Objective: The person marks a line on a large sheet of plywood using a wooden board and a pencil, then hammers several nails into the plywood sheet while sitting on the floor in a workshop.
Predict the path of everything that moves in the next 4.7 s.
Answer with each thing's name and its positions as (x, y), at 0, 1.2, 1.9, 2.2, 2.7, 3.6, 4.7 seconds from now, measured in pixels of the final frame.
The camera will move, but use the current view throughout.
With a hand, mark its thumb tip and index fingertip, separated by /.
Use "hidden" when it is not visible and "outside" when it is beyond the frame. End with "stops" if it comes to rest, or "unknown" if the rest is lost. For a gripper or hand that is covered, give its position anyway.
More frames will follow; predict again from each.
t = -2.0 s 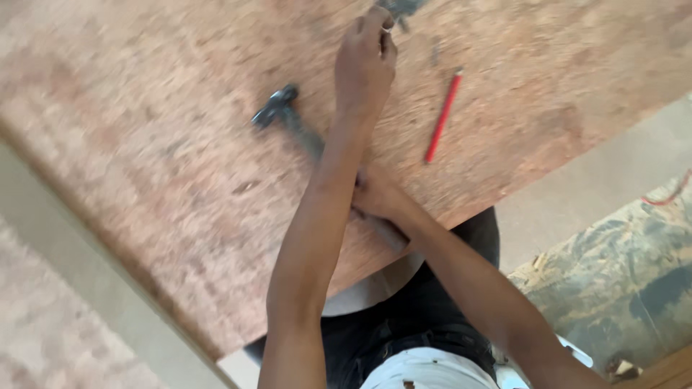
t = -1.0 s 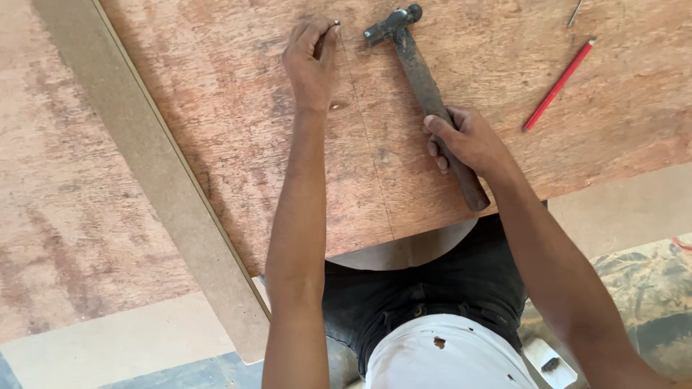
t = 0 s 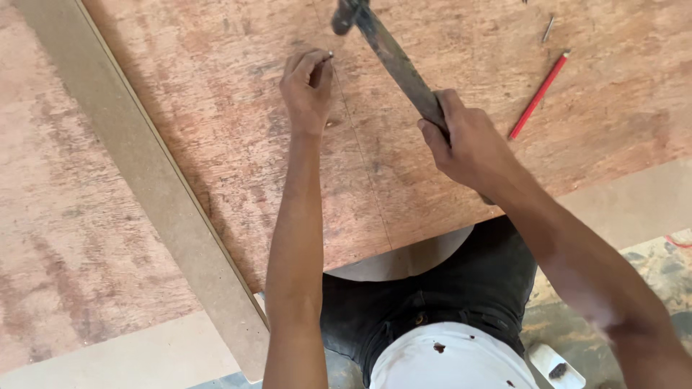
ball-peen hammer with wooden handle: (405, 78) (417, 68) (391, 85) (393, 93) (409, 66) (383, 89) (385, 87)
single steel nail: (330, 55) (330, 54) (336, 72) (336, 72) hidden hidden hidden
left hand: (330, 59)/(330, 52) (326, 62)/(326, 53) (328, 132)/(322, 113) (325, 134)/(320, 115) (332, 136)/(327, 119) (331, 133)/(326, 116) (325, 133)/(320, 114)
right hand: (425, 123)/(438, 109) (419, 112)/(437, 93) (405, 133)/(419, 109) (411, 126)/(426, 113) (418, 132)/(432, 113) (405, 139)/(418, 128) (412, 123)/(421, 112)

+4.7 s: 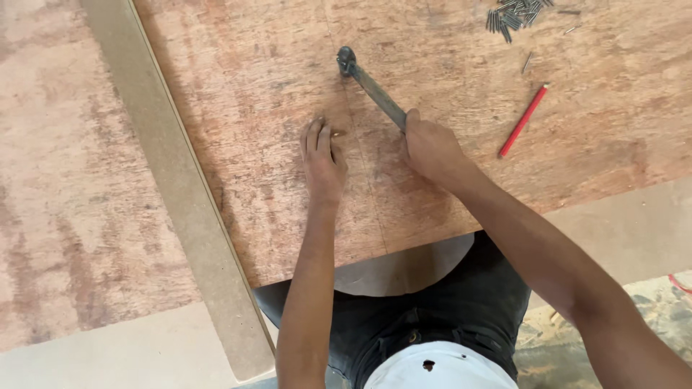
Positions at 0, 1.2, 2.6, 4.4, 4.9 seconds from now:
ball-peen hammer with wooden handle: (384, 103) (391, 129) stops
bunch of loose steel nails: (517, 13) outside hidden hidden outside
left hand: (331, 140)/(327, 123) outside (479, 62)/(459, 29) (472, 62)/(457, 30) (478, 54)/(464, 20)
right hand: (407, 134)/(415, 125) (511, 14)/outside unknown

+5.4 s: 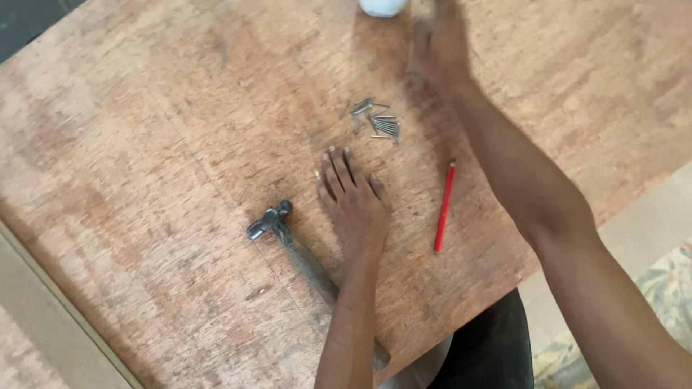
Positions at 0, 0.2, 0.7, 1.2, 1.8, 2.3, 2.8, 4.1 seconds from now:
white cut plastic nail container: (382, 5) (382, 5) (382, 5) (382, 5) (382, 5) (412, 48) (436, 82) (436, 82)
bunch of loose steel nails: (376, 118) (376, 118) (352, 110) (383, 129) (418, 15) hidden hidden hidden
left hand: (373, 174)/(345, 147) (373, 175)/(343, 148) (372, 172)/(343, 147) (371, 176)/(343, 150) (371, 176)/(342, 150) (373, 174)/(343, 147) (378, 166)/(369, 144) (380, 86)/(373, 83)
right hand: (417, 28)/(423, 4) (405, 29)/(418, 2) (352, 130)/(341, 109) (406, 144)/(377, 127) (416, 16)/(411, 11) unknown

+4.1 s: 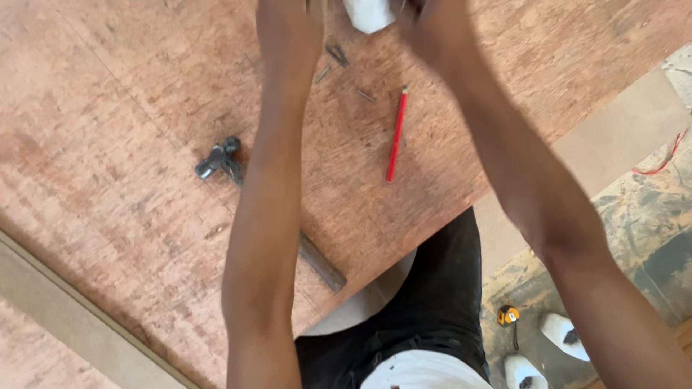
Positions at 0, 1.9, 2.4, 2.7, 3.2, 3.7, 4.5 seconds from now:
ball-peen hammer with wooden handle: (270, 211) (270, 211) (270, 211) (270, 211) (342, 184) (375, 172) (521, 275)
red pencil: (397, 135) (397, 135) (397, 135) (397, 135) (397, 135) (409, 128) (598, 282)
white cut plastic nail container: (370, 13) (370, 13) (370, 13) (483, 74) (646, 161) (531, 317) (568, 307)
left hand: (322, 15)/(315, 12) (341, 40)/(330, 28) outside (308, 97)/(275, 59) (363, 172)/(357, 155) (397, 158)/(397, 154) (586, 310)/(592, 285)

